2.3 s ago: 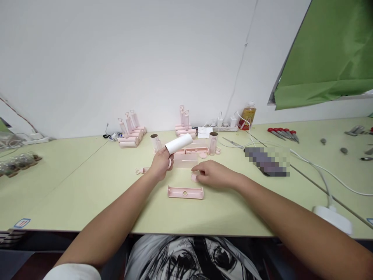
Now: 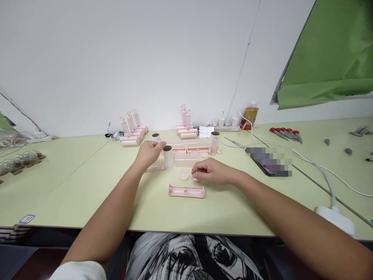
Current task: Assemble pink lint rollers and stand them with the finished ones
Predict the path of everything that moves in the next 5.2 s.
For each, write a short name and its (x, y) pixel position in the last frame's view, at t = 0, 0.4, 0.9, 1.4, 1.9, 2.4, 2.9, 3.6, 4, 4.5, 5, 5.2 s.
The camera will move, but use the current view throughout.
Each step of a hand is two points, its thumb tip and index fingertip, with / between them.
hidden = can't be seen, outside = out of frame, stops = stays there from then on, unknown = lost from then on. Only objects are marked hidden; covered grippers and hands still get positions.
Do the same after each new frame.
pink roller housing: (186, 191) (186, 196) (192, 167) (191, 167) (189, 170) stops
translucent pink handle: (154, 168) (154, 168) (154, 168) (154, 168) (162, 168) (160, 172) (156, 177) (188, 167) (192, 157) (206, 171) (211, 162) (209, 164)
small pink hanging loop plug: (140, 170) (140, 170) (140, 170) (140, 170) (141, 174) (143, 178) (144, 182) hidden hidden (185, 172) (171, 168) (167, 166)
left hand: (167, 145)/(155, 153) (177, 198)/(175, 193) (178, 166)/(182, 166) (181, 169)/(180, 169) (160, 168)/(156, 165) (165, 169)/(160, 168) (175, 167)/(167, 172) (189, 173)/(190, 172) (185, 164)/(179, 163) (194, 178)/(186, 178) (168, 163)/(167, 164) (162, 170)/(159, 169)
right hand: (196, 177)/(194, 179) (199, 197)/(201, 190) (202, 168)/(205, 167) (198, 179)/(200, 167) (197, 177)/(202, 171) (195, 174)/(200, 170) (191, 171)/(187, 160) (193, 166)/(198, 169) (204, 152)/(209, 165) (198, 172)/(190, 173) (198, 167)/(193, 160) (197, 169)/(193, 161)

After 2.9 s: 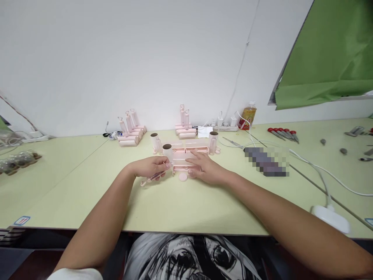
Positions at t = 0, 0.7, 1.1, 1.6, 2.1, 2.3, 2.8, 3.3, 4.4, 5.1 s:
translucent pink handle: (155, 177) (187, 168) (191, 157) (204, 171) (210, 162) (208, 165) (199, 164) (184, 173) (168, 164) (168, 164)
small pink hanging loop plug: (143, 183) hidden hidden (184, 172) (170, 168) (166, 166) (156, 163) hidden hidden hidden
left hand: (174, 168)/(166, 172) (188, 173)/(188, 172) (183, 164)/(178, 164) (193, 179)/(185, 178) (167, 163)/(166, 164) (161, 170)/(158, 169) (160, 167)/(157, 161) (188, 179)/(187, 175) (172, 160)/(166, 159) (171, 155)/(166, 156)
right hand: (189, 172)/(186, 161) (192, 167)/(197, 169) (203, 152)/(208, 166) (197, 173)/(189, 174) (197, 167)/(192, 160) (196, 169)/(191, 161) (190, 174)/(193, 174) (184, 188)/(193, 189) (199, 169)/(206, 174) (199, 180)/(203, 185)

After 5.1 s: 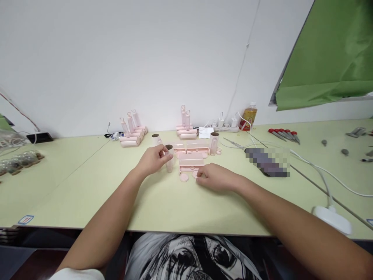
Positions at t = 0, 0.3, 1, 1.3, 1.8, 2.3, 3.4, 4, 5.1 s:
left hand: (172, 155)/(167, 156) (172, 154)/(167, 156) (171, 153)/(167, 155) (171, 153)/(167, 156) (170, 152)/(167, 154) (167, 149)/(164, 153) (158, 143)/(156, 147) (158, 143)/(157, 147) (158, 150)/(166, 143)
right hand: (200, 180)/(204, 185) (198, 179)/(202, 183) (191, 186)/(193, 182) (191, 187)/(191, 183) (192, 186)/(193, 185) (192, 186)/(193, 186) (189, 190)/(181, 178) (190, 191)/(183, 181) (192, 172)/(191, 175)

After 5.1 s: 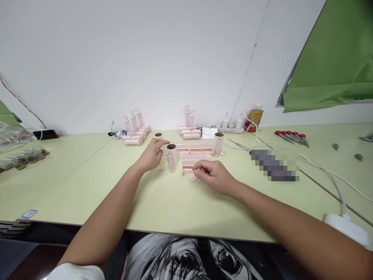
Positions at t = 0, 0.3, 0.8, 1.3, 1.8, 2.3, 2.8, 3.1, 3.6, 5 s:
white lint paper roll: (172, 154) (172, 154) (172, 154) (172, 154) (172, 154) (172, 154) (172, 154) (172, 154) (172, 154) (187, 176)
round pink end cap: (192, 177) (192, 177) (192, 177) (192, 177) (192, 177) (192, 177) (192, 177) (192, 177) (193, 178) (199, 169)
left hand: (161, 149)/(169, 143) (163, 148)/(169, 144) (160, 153)/(162, 152) (164, 149)/(166, 147) (168, 150)/(170, 151) (169, 153)/(170, 151) (170, 156)/(169, 156) (167, 154)/(169, 151) (166, 153)/(170, 148) (197, 176)/(193, 159)
right hand: (195, 173)/(194, 176) (201, 163)/(201, 167) (203, 162)/(203, 167) (202, 162)/(202, 167) (200, 164)/(201, 168) (199, 166)/(199, 170) (198, 166)/(198, 170) (199, 167)/(198, 170) (196, 180)/(195, 182) (200, 172)/(197, 170)

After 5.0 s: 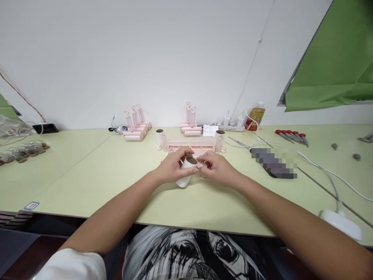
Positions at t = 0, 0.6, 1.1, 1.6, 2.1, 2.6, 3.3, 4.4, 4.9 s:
white lint paper roll: (187, 172) (193, 169) (191, 164) (191, 164) (187, 160) (181, 162) (181, 162) (193, 156) (191, 161)
round pink end cap: (205, 173) (205, 173) (205, 173) (205, 173) hidden hidden (199, 183) (208, 149) (203, 155)
round pink end cap: (200, 164) (202, 161) (198, 160) (196, 159) (191, 153) (180, 148) (178, 147) hidden hidden
left hand: (198, 171)/(194, 155) (201, 179)/(197, 166) (201, 174)/(196, 160) (200, 172)/(197, 159) (196, 165)/(191, 150) (186, 154)/(176, 147) (183, 151)/(179, 143) (194, 166)/(195, 152) (193, 172)/(200, 155)
right hand: (201, 168)/(198, 166) (199, 164)/(203, 160) (199, 161)/(206, 167) (199, 164)/(199, 159) (200, 167)/(196, 154) (202, 174)/(196, 174) (203, 186)/(202, 186) (205, 154)/(210, 151) (204, 158)/(204, 153)

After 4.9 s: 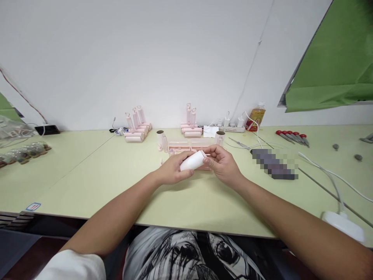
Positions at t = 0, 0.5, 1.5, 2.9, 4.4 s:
pink roller housing: (200, 168) (200, 168) (198, 166) (193, 182) (194, 177)
round pink end cap: (203, 156) (200, 149) hidden (193, 154) (194, 153)
left hand: (193, 173)/(201, 156) (192, 167)/(195, 149) unknown
right hand: (204, 159)/(205, 154) (206, 159)/(217, 139) (208, 168)/(209, 165) (198, 170)/(201, 172) (198, 162)/(197, 166)

